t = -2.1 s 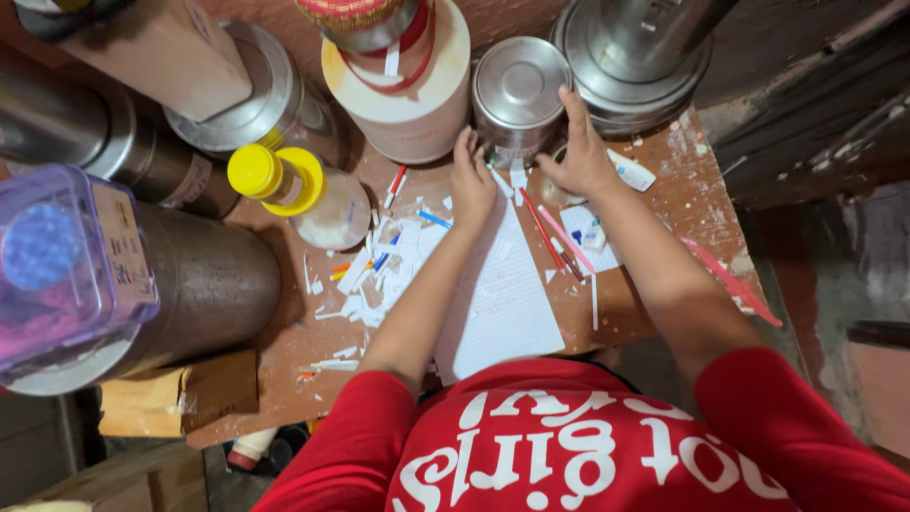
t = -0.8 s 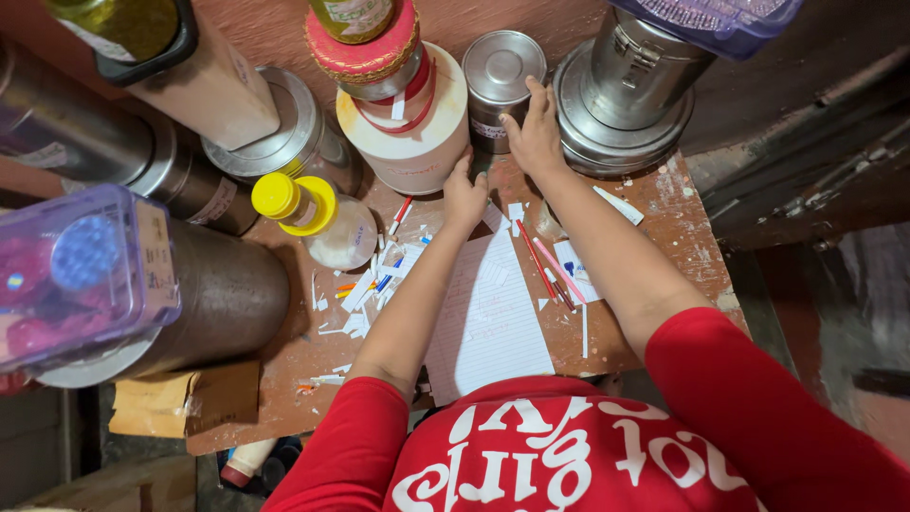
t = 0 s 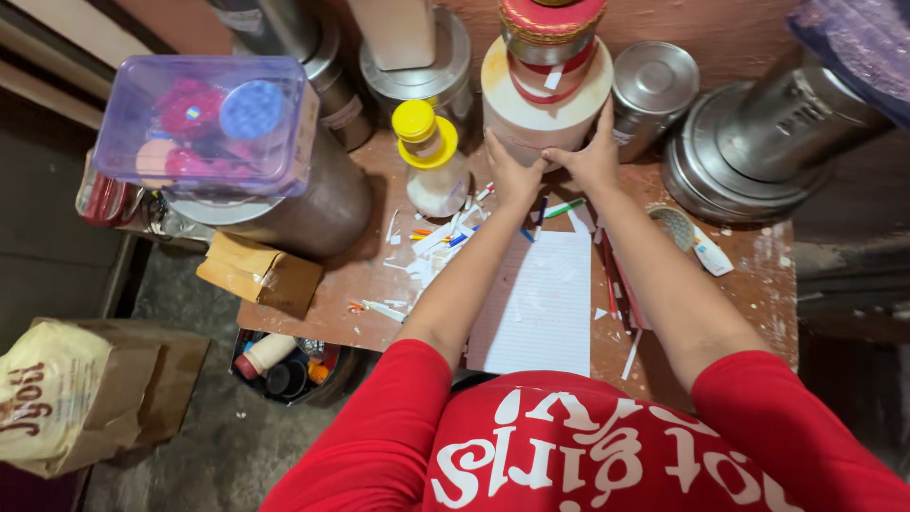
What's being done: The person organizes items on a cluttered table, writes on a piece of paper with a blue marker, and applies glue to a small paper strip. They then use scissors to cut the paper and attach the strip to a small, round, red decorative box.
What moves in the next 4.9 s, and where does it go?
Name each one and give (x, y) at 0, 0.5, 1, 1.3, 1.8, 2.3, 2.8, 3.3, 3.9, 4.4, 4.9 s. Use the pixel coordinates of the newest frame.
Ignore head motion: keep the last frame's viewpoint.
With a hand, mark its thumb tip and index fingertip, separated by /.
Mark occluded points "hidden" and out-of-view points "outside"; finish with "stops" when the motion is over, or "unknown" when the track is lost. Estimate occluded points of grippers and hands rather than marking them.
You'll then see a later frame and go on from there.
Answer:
small steel canister: (647, 94) (647, 94) (652, 92) (646, 107) (625, 137) stops
round tin with red decorative lid: (550, 24) (545, 22) (532, 18) (532, 28) (532, 21) (532, 10) stops
large clear jar with yellow lid: (435, 174) (435, 174) (435, 174) (435, 174) (435, 174) (437, 187) (682, 38) (683, 22) (660, 33) (572, 108) (572, 108)
small spice jar with yellow lid: (418, 129) (418, 129) (418, 129) (418, 129) (418, 129) (427, 151) outside outside outside (731, 15) (731, 15)
left hand: (547, 158)/(484, 130) (542, 155)/(483, 125) (549, 159)/(487, 130) (548, 163)/(488, 130) (467, 201)/(391, 175) (468, 210)/(404, 181) (707, 84)/(636, 15) (702, 65)/(646, 0) (684, 96)/(622, 30) (621, 223)/(620, 196) (652, 246)/(647, 215)
right hand: (544, 154)/(609, 91) (578, 142)/(629, 90) (629, 122)/(685, 84) (613, 138)/(679, 97) (521, 189)/(561, 147) (414, 175)/(442, 121) outside outside outside (689, 207)/(694, 205) outside

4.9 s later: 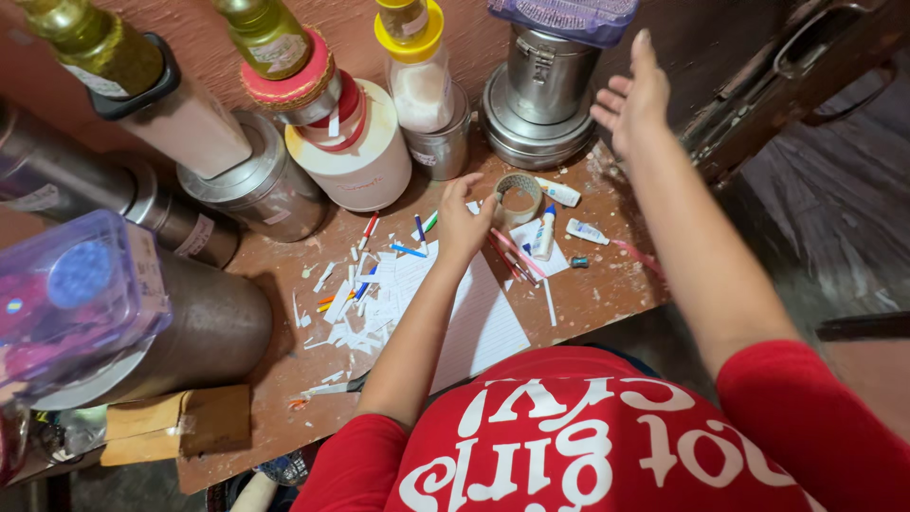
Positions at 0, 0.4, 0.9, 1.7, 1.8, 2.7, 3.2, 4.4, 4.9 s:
purple plastic box with necklace: (564, 13) outside (390, 105) (74, 263) (64, 265) (21, 278) (21, 278) (21, 278) hidden
tall steel canister with latch: (549, 74) (549, 74) (549, 74) (549, 74) (549, 74) (549, 74) (549, 74) (507, 98) hidden
left hand: (495, 198)/(480, 178) (499, 181)/(482, 161) (392, 246)/(364, 236) (250, 405)/(239, 398) (239, 404)/(225, 398) (405, 274)/(392, 273) (485, 108)/(464, 95) (474, 81)/(460, 82) (397, 278)/(384, 264)
right hand: (645, 41)/(639, 64) (589, 7)/(585, 13) (468, 104)/(452, 96) (55, 278)/(83, 264) (41, 282)/(85, 276) (468, 196)/(503, 163) (506, 118)/(566, 39) (508, 120)/(542, 55) (508, 239)/(519, 194)

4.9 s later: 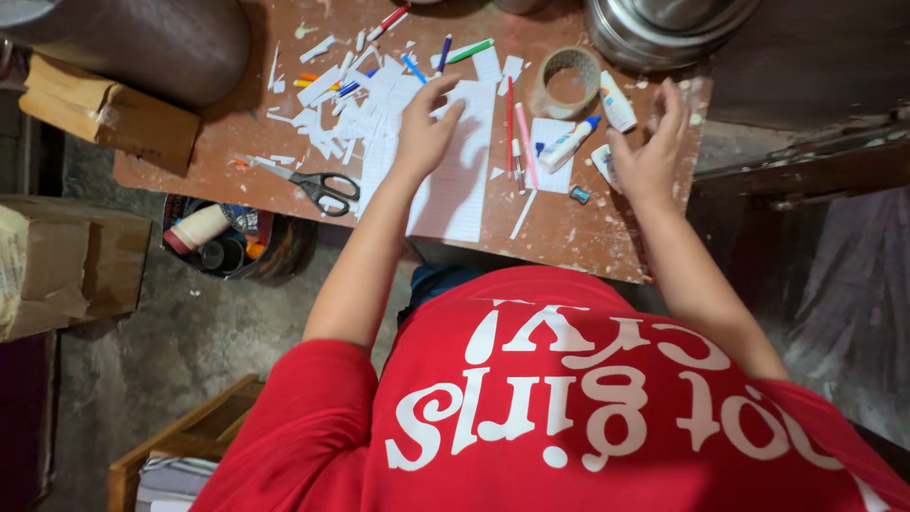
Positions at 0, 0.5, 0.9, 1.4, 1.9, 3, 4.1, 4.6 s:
white paper strip: hidden hidden hidden (358, 93) (441, 169) (453, 183) (408, 117) hidden
left hand: (461, 107)/(454, 80) (309, 137)/(305, 127) (278, 135)/(268, 126) (283, 141)/(263, 119) (284, 138)/(261, 115) (409, 187)/(403, 166) (302, 166)/(296, 161) (286, 156)/(280, 153)
right hand: (612, 132)/(669, 80) (494, 167)/(509, 122) (386, 116)/(386, 69) (348, 72)/(349, 60) (457, 178)/(457, 154) (533, 191)/(529, 177) (422, 134)/(418, 115) (372, 81)/(359, 69)

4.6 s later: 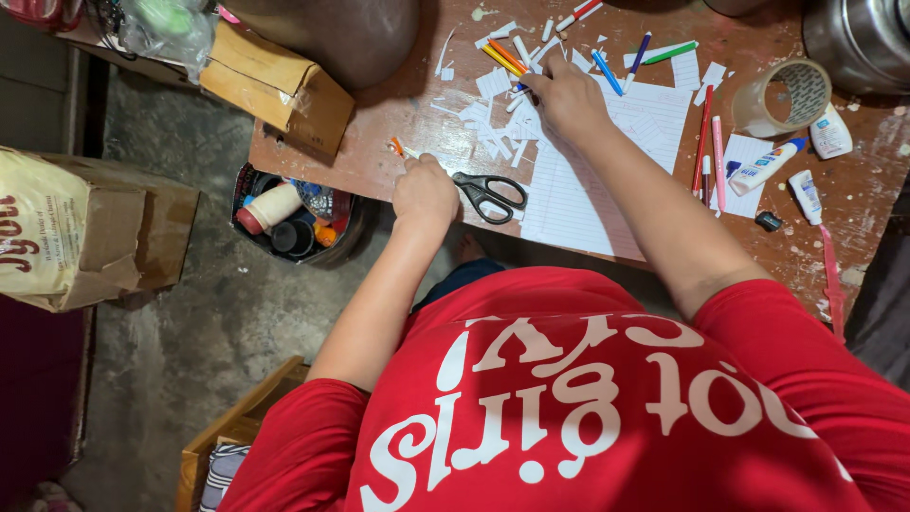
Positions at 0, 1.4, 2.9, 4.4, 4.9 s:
blue marker: (523, 85) hidden (635, 250) (633, 240) (633, 241)
left hand: (435, 172)/(423, 167) (535, 216)/(532, 190) (589, 277)/(603, 238) stops

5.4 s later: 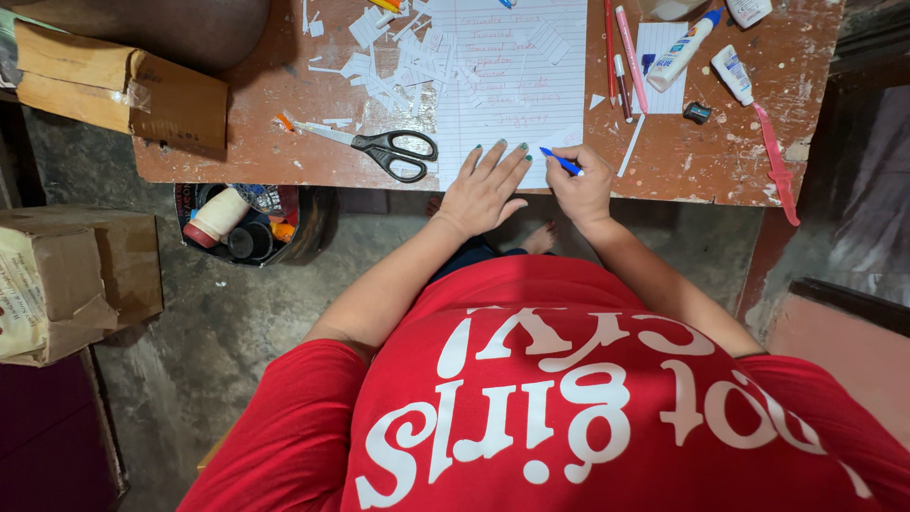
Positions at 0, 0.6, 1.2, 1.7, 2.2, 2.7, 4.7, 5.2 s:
blue marker: (562, 162) (562, 162) (562, 161) (562, 163) (563, 164) (567, 163) hidden outside
left hand: (522, 205)/(526, 159) (522, 205)/(526, 160) (523, 204)/(526, 160) (523, 205)/(525, 160) (523, 206)/(526, 162) (521, 219)/(525, 169) outside outside

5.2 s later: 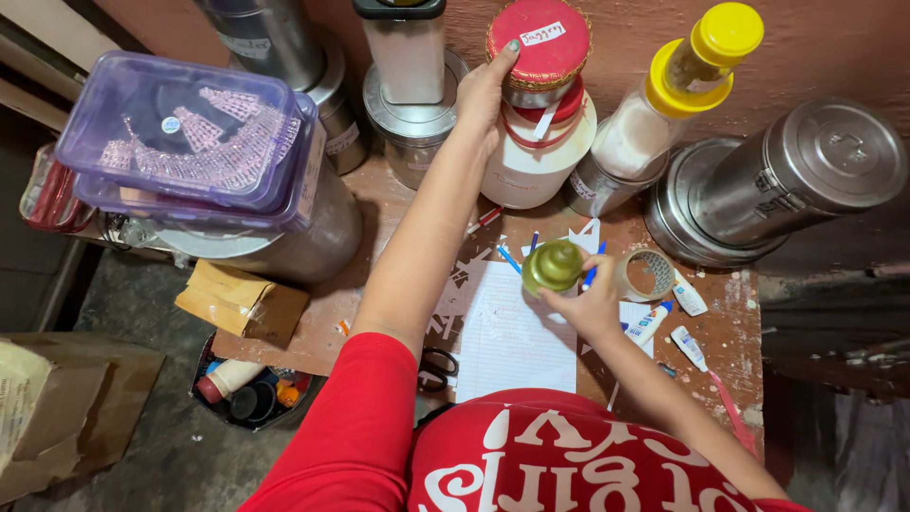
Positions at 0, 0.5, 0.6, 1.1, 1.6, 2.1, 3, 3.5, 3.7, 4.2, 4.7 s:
round tin with red decorative lid: (539, 48) (515, 74) (500, 95) (465, 212) (428, 333) (417, 361) (420, 367) (414, 361) (414, 355) (417, 355) (395, 314)
green jar with domed lid: (555, 269) (530, 294) (526, 298) (506, 328) (396, 461) stops
blue marker: (593, 267) (566, 285) (563, 290) (553, 309) (510, 313) (474, 339) (475, 353) (494, 359) (503, 354) (532, 346) (621, 328)
white handwritten Jaggery label: (542, 34) (519, 66) (507, 89) (477, 202) (454, 324) hidden hidden (440, 366) (445, 362) (471, 358) (554, 335)
left hand: (511, 48)/(516, 58) (489, 86)/(490, 74) (475, 110)/(475, 92) (449, 217)/(438, 183) (439, 321)/(405, 274) (438, 344)/(400, 293) (438, 348)/(403, 296) (429, 341)/(401, 290) (427, 338)/(403, 289) (420, 336)/(407, 290) (388, 303)/(385, 285)
right hand: (544, 290)/(588, 265) (522, 313)/(557, 287) (521, 315)/(556, 288) (508, 335)/(547, 310) (478, 324)/(496, 321) (450, 344)/(453, 353) (458, 358)/(461, 376) (470, 355)/(481, 374) (476, 351)/(489, 369) (505, 350)/(525, 362) (581, 331)/(609, 326)

